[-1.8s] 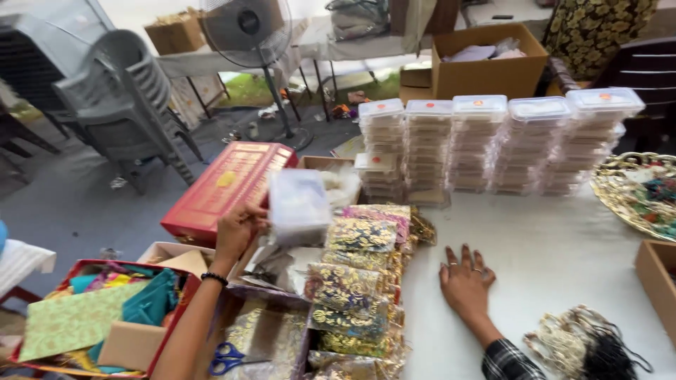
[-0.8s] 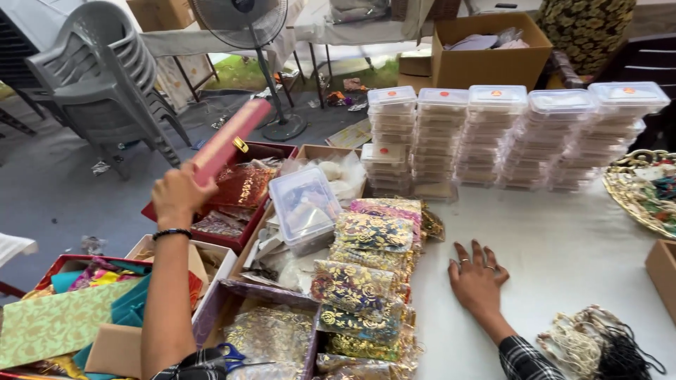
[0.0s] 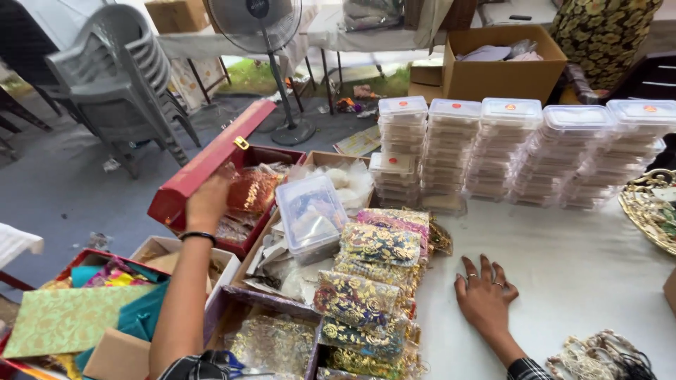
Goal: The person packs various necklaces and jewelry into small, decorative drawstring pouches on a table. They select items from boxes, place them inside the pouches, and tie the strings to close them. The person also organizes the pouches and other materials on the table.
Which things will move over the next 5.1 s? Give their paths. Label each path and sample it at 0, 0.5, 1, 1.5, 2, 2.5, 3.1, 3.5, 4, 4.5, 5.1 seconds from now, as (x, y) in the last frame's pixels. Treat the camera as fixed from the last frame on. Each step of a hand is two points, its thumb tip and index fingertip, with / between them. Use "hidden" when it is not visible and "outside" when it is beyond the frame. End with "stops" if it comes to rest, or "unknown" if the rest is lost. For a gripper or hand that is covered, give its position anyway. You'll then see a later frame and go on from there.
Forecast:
red hinged gift box: (227, 185) (228, 184) (200, 176) stops
bunch of orange and red pouches: (254, 192) (254, 192) (254, 192) (254, 192) (236, 191) (219, 158) (244, 231) outside outside outside outside
bunch of red and gold pouches: (235, 227) (235, 227) (235, 227) (235, 227) (235, 227) (235, 227) (235, 227) (235, 227) (235, 227) (243, 198) (237, 194)
left hand: (223, 182)/(222, 166) (233, 177)/(227, 162) (272, 230)/(266, 224) (241, 212)/(235, 186) (261, 203)/(265, 197) (209, 177)/(203, 167) (214, 211)/(232, 189) outside outside/(283, 359) (254, 211)/(262, 187) (257, 198)/(265, 183)

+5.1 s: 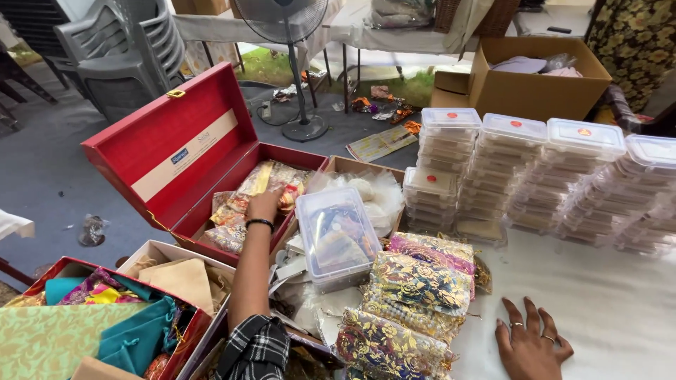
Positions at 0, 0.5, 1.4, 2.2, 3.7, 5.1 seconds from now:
open red box of teal pouches and cards: (100, 327) (100, 327) (100, 327) (100, 327) (126, 331) (268, 165)
bunch of red and gold pouches: (257, 201) (255, 233) outside outside stops
white and gold drawstring pouch: hidden hidden (257, 300) (265, 250) outside outside
left hand: (273, 201)/(283, 185) (226, 221)/(251, 182) outside (237, 244)/(245, 237) outside/(174, 378) (258, 194)/(261, 189)
right hand: (501, 325)/(508, 299) (502, 323)/(509, 297) (507, 324)/(510, 300) (511, 328)/(517, 302) (508, 326)/(513, 302) (513, 334)/(519, 307)

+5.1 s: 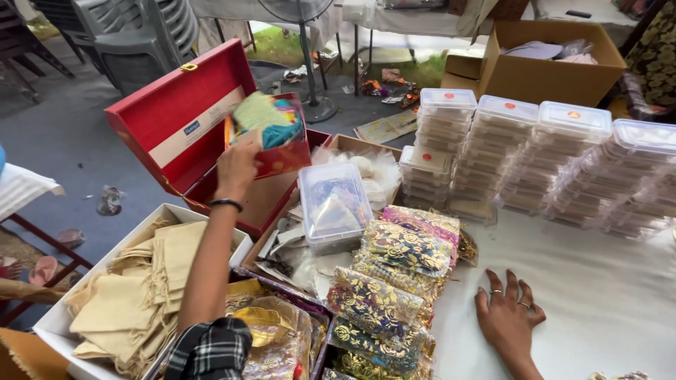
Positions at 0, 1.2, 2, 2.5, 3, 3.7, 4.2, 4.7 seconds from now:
red hinged gift box: (206, 142) (206, 142) (206, 142) (206, 142) (227, 146) (301, 140) stops
open red box of teal pouches and cards: (267, 132) (276, 159) (273, 159) (283, 123) (356, 187) (356, 183) (228, 150) (230, 155)
left hand: (256, 157)/(259, 153) (259, 157)/(258, 155) (264, 176)/(263, 181) (245, 146)/(252, 146) (189, 107)/(145, 86) (285, 211)/(297, 198) (298, 156)/(283, 142) (284, 160)/(272, 158)

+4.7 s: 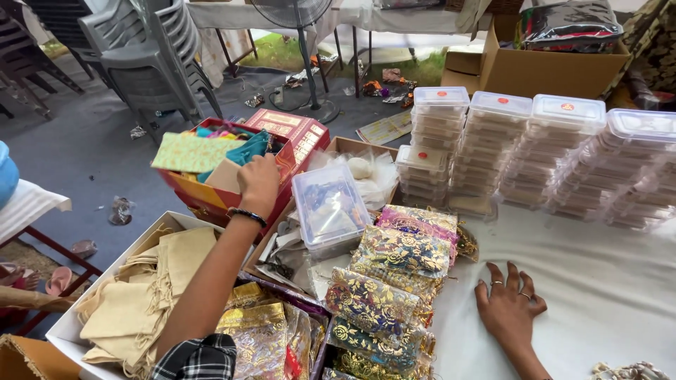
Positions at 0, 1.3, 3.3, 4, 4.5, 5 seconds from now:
clear plastic lidded container: (331, 208) (359, 170) hidden (220, 161) stops
open red box of teal pouches and cards: (224, 164) (213, 175) stops
bunch of red and gold pouches: (296, 343) (296, 343) (296, 343) (296, 343) (244, 376) (212, 342)
left hand: (277, 167)/(266, 165) (339, 139)/(329, 146) unknown
right hand: (482, 286)/(492, 264) (480, 290)/(490, 268) (489, 288)/(500, 268) (494, 301)/(506, 280) (471, 330)/(467, 309) (258, 375)/(262, 374)

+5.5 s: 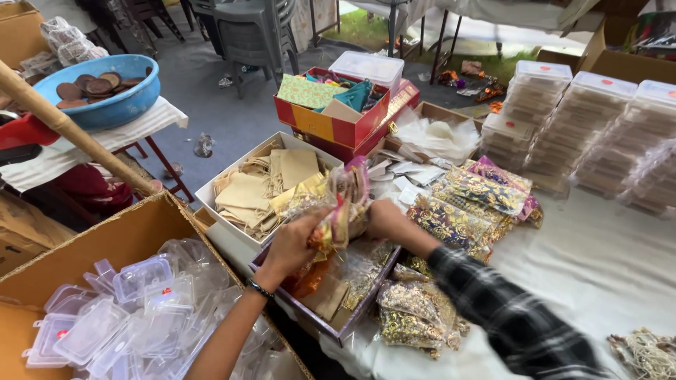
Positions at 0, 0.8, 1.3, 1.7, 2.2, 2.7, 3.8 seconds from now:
bunch of orange and red pouches: (317, 259) (329, 306) stops
bunch of red and gold pouches: (338, 209) (359, 286) stops
white and gold drawstring pouch: (345, 226) (345, 226) (339, 235) (379, 247) (563, 335) (543, 327) (561, 329)
blue-handled scissors: hidden (346, 257) (346, 257) (346, 257) (346, 257) (355, 280) (276, 235)
left hand: (318, 244)/(329, 208) (336, 290)/(343, 270) (352, 277)/(350, 266) (420, 218)/(433, 214) (605, 310)/(607, 289) (350, 304)/(359, 278) (280, 213)/(284, 218)
right hand: (366, 235)/(371, 224) (413, 255)/(415, 247) (585, 344)/(576, 334) (611, 366)/(589, 359) (593, 348)/(583, 334) (564, 346)/(571, 360) (579, 351)/(585, 367)

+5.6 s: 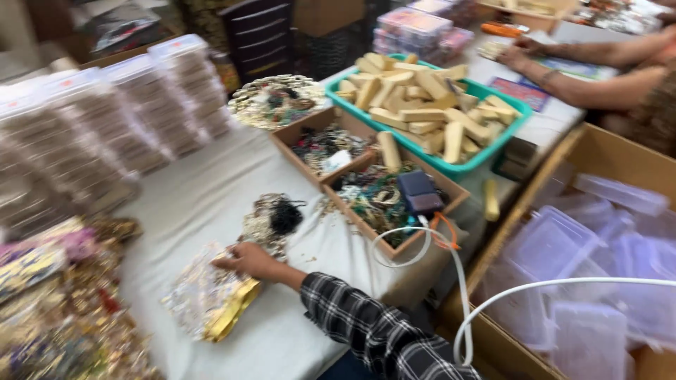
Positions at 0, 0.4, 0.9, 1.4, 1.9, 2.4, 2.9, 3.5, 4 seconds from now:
white and gold drawstring pouch: (214, 296) (224, 291) (217, 275) (202, 266) (179, 254) (207, 276) (207, 275) (198, 280) (192, 275)
bunch of black and white bead necklaces: (271, 220) (271, 220) (271, 220) (268, 220) (267, 218) (270, 215) (220, 195) (230, 269) (228, 251)
left hand: (81, 353)/(97, 307) (239, 289)/(209, 247) (231, 290)/(219, 278) (208, 276)/(205, 270) (214, 276)/(212, 278) (219, 272)/(219, 270) (217, 270)/(218, 270) (205, 275)/(202, 272) (210, 270)/(212, 265)
right hand: (215, 265)/(231, 262) (223, 248)/(221, 249) (279, 190)/(271, 190) (258, 242)/(257, 212) (275, 187)/(271, 182) (267, 202)/(269, 187) (192, 178)/(196, 154) (219, 275)/(217, 260) (229, 289)/(232, 290)

